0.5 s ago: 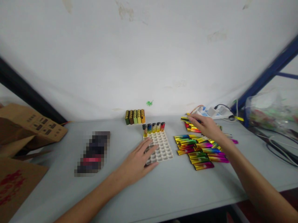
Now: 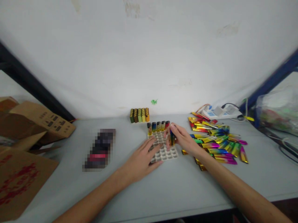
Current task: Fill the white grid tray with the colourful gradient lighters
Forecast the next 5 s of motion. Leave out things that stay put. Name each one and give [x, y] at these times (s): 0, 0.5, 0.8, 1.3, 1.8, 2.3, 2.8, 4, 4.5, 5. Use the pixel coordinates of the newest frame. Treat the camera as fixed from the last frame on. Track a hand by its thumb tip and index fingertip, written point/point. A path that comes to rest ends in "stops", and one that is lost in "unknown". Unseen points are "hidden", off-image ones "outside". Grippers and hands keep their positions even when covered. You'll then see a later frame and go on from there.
blue-gold gradient lighter: [172, 136] [173, 137] [173, 138] [168, 132] [159, 129] [158, 129] [154, 128] stops
right hand: [169, 127]/[168, 135] [170, 130]/[174, 142] [169, 131]/[174, 142] [166, 129]/[164, 134] [152, 130]/[160, 131] [152, 130]/[160, 132] [154, 131]/[162, 132] [192, 124]/[189, 122] [192, 126]/[189, 126] [192, 126]/[190, 127]

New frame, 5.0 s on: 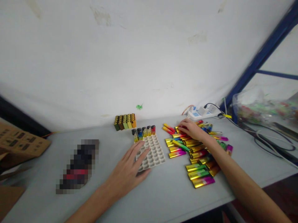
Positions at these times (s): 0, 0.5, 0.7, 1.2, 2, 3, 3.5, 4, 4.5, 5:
red-gold gradient lighter: [181, 129] [166, 118] [157, 123] [162, 133] [164, 133] [150, 134] [147, 135] [145, 135] stops
right hand: [179, 128]/[178, 129] [165, 118]/[164, 121] [159, 123]/[157, 124] [159, 126]/[160, 134] [162, 125]/[162, 137] [146, 135]/[146, 134] [147, 134]/[150, 137] [146, 135]/[149, 137] [152, 136]/[156, 138] [204, 185]/[197, 176]

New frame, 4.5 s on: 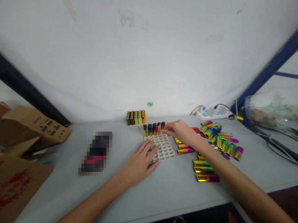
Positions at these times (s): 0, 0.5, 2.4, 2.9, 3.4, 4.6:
magenta-gold gradient lighter: [207, 178] [208, 177] hidden [167, 130] [162, 129] [160, 128]
right hand: [162, 131]/[166, 134] [212, 181]/[205, 173] unknown

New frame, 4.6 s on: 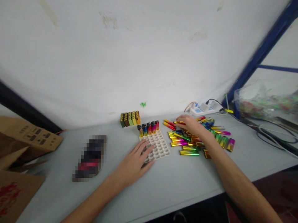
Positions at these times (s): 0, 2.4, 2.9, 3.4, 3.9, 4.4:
red-gold gradient lighter: [181, 123] hidden [163, 128] [159, 127] stops

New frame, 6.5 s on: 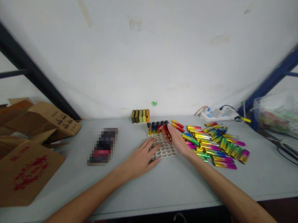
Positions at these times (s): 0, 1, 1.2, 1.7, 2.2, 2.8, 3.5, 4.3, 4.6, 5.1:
red-gold gradient lighter: [167, 133] [151, 133] stops
red-gold gradient lighter: [178, 124] [178, 124] [178, 124] [178, 124] [177, 122] [174, 125] [171, 136] [158, 134] [154, 132] [154, 131]
right hand: [167, 126]/[162, 135] [149, 133]/[151, 133] [148, 136]/[154, 138] [191, 126]/[190, 125] [178, 124]/[180, 123] [174, 124]/[173, 124] [164, 137]/[169, 142] [157, 133]/[158, 134] [155, 131]/[156, 133] [166, 132]/[168, 135]

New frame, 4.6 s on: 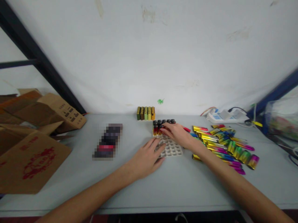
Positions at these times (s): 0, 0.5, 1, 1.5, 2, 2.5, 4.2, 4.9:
green-gold gradient lighter: [205, 158] [205, 158] [204, 159] [202, 150] [197, 130] [175, 135] hidden [168, 131]
right hand: [161, 129]/[162, 131] [172, 131]/[174, 134] [211, 162]/[206, 153] [201, 154]/[199, 149] [188, 127]/[186, 130] [168, 134]/[167, 141] unknown

